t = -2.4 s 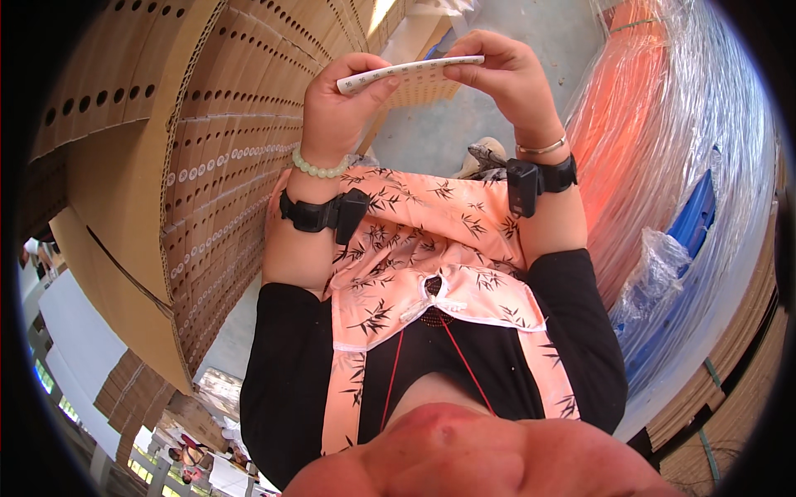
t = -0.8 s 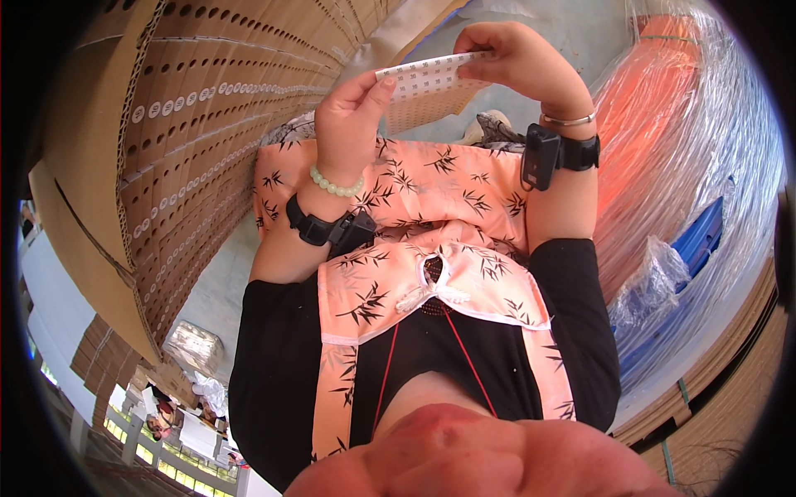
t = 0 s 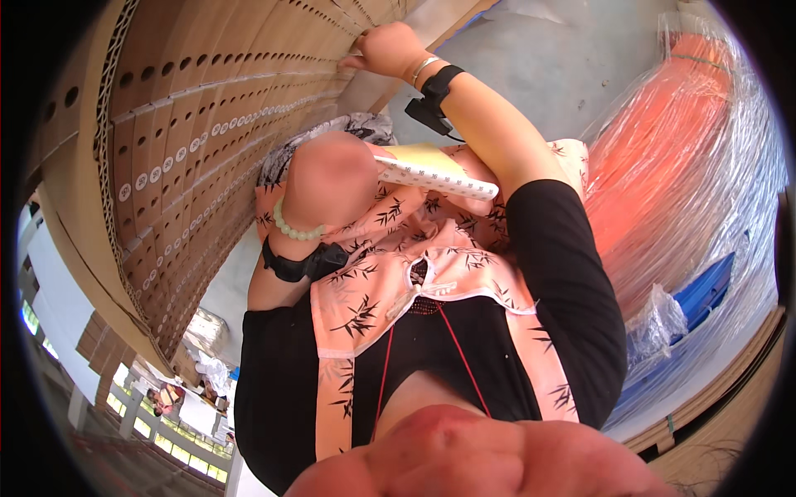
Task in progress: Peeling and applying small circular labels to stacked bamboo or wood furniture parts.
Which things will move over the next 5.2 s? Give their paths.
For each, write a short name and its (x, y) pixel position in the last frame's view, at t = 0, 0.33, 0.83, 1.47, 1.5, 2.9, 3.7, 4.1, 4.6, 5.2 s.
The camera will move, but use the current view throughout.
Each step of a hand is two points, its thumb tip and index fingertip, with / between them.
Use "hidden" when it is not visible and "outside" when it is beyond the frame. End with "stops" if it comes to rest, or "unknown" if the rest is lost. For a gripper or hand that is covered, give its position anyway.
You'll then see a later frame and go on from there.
sheet of round number labels: (429, 174) (431, 170) (426, 151) (373, 82) (376, 80) (401, 111) (393, 121) (390, 117) (408, 135) (416, 136)
left hand: (380, 167)/(386, 161) (369, 160)/(375, 153) (367, 143)/(375, 131) (325, 89)/(332, 76) (320, 87)/(327, 73) (388, 99)/(388, 87) (380, 94)/(394, 92) (378, 90)/(387, 80) (389, 95)/(386, 88) (386, 97)/(385, 88)
right hand: (345, 66)/(370, 54) (342, 72)/(370, 58) (360, 48)/(382, 43) (423, 70)/(423, 49) (435, 71)/(435, 48) (403, 98)/(398, 89) (400, 93)/(396, 84) (398, 90)/(396, 80) (400, 91)/(398, 80) (403, 92)/(404, 90)

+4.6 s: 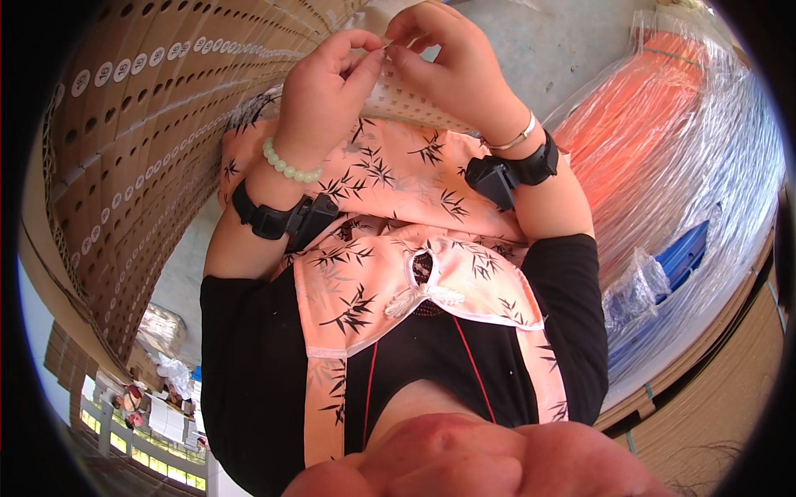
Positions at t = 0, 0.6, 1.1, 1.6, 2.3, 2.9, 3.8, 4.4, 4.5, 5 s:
sheet of round number labels: (400, 97) (407, 99) (429, 126) (437, 142) (438, 144) (435, 140) (427, 136) (406, 92) (360, 65) (347, 60)
left hand: (382, 55)/(378, 49) (380, 57)/(377, 49) (366, 84)/(365, 66) (380, 99)/(380, 85) (384, 99)/(384, 86) (381, 98)/(385, 84) (378, 99)/(380, 84) (329, 55)/(323, 41) (307, 56)/(297, 42) (311, 57)/(308, 47)
right hand: (401, 49)/(401, 37) (400, 52)/(400, 50) (356, 15)/(357, 19) (324, 17)/(327, 19) (327, 21)/(328, 22) (326, 21)/(327, 19) (326, 14)/(351, 1) (379, 31)/(397, 36) (379, 62)/(386, 50) (369, 35)/(370, 31)

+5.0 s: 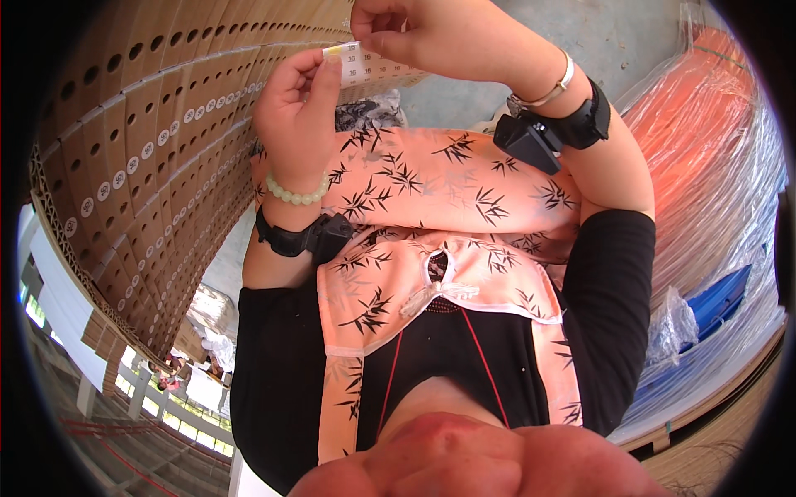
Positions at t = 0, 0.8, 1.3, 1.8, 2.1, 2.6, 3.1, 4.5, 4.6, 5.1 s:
sheet of round number labels: (367, 67) (369, 70) (372, 86) (399, 150) (402, 145) (401, 146) (404, 147) (404, 80) (394, 76) (367, 76)
left hand: (332, 65)/(328, 54) (333, 58)/(335, 49) (335, 59)/(340, 50) (320, 128)/(328, 114) (322, 122)/(331, 107) (324, 122)/(330, 107) (324, 125)/(331, 109) (338, 82)/(335, 72) (339, 79)/(334, 69) (328, 74)/(327, 66)
right hand: (383, 43)/(385, 37) (378, 32)/(381, 28) (370, 41)/(367, 32) (381, 17)/(383, 14) (354, 25)/(356, 21) (348, 27)/(350, 21) (345, 31)/(347, 20) (394, 29)/(397, 28) (397, 49)/(399, 48) (394, 40)/(394, 40)

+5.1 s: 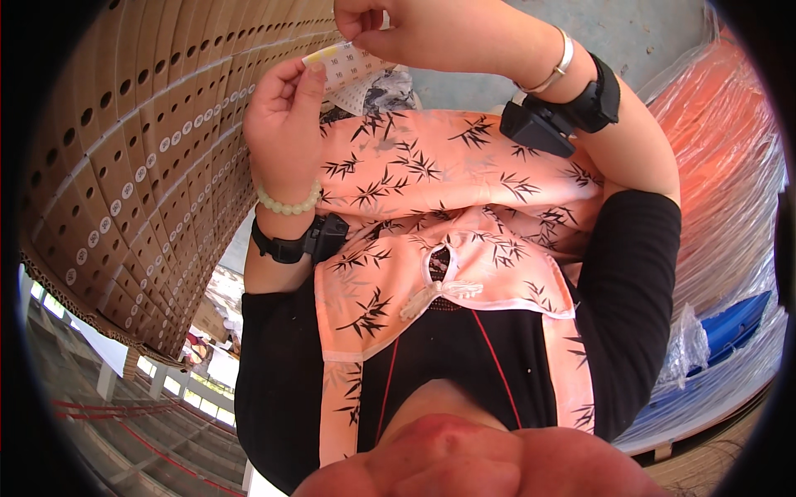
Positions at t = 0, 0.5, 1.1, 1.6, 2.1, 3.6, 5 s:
sheet of round number labels: (353, 70) (346, 70) (402, 75) (396, 130) (395, 128) (399, 128) (394, 99)
left hand: (314, 70)/(314, 61) (311, 66)/(308, 58) (345, 75)/(346, 67) (304, 133)/(305, 122) (312, 131)/(312, 115) (319, 130)/(318, 117) (314, 115)/(312, 101)
right hand: (375, 29)/(375, 29) (364, 23)/(357, 24) outside (349, 10)/(349, 0) (345, 11)/(342, 3) (342, 13)/(338, 4) outside

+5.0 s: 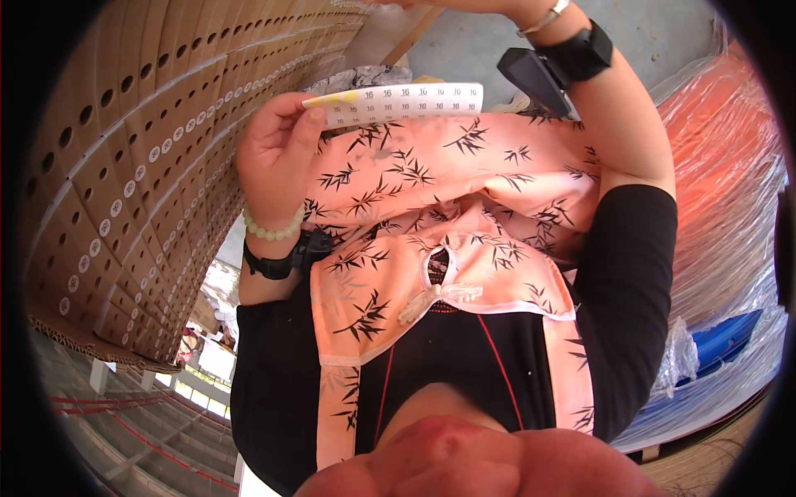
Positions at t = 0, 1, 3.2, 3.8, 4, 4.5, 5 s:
sheet of round number labels: (398, 103) (400, 105) hidden (398, 149) (396, 148) (398, 153) (390, 176)
right hand: outside (355, 6)/(344, 8) (367, 20)/(355, 3) (366, 16)/(359, 5) (367, 14)/(358, 3) (351, 1)/outside (358, 6)/outside

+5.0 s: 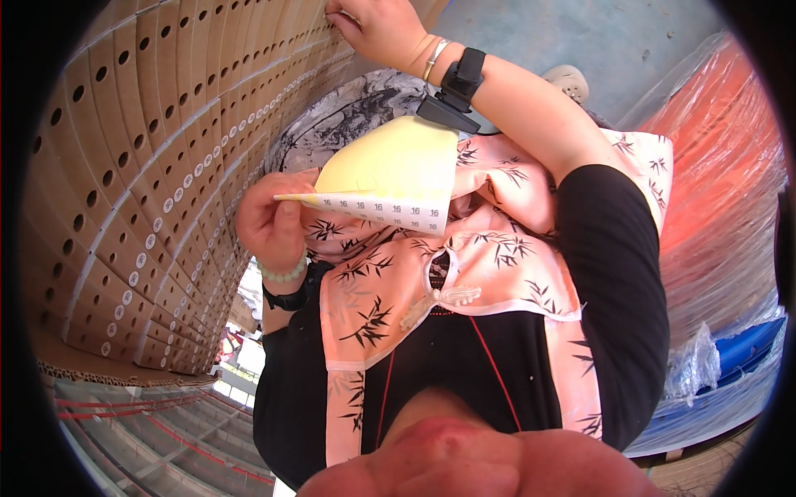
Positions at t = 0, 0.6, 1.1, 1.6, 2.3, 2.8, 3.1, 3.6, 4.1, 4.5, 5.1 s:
sheet of round number labels: (383, 186) (384, 182) (385, 180) (384, 181) (385, 173) (384, 162) (388, 102) (374, 86) (368, 87) (380, 86) (377, 97)
left hand: (291, 201)/(295, 191) (287, 195)/(290, 181) (288, 194)/(291, 177) (287, 194)/(291, 183) (286, 188)/(288, 177) (290, 178)/(291, 165) (305, 123)/(304, 110) (355, 95)/(348, 84) (374, 84)/(368, 74) (364, 80)/(366, 69) (360, 80)/(367, 69)
right hand: (335, 19)/(335, 7) (337, 20)/(337, 8) (339, 23)/(340, 10) (339, 21)/(340, 11) (339, 14)/outside outside (386, 68)/(411, 41) (410, 93)/(389, 69) (395, 72)/(397, 63) (396, 56)/(400, 52) (395, 63)/(394, 57)

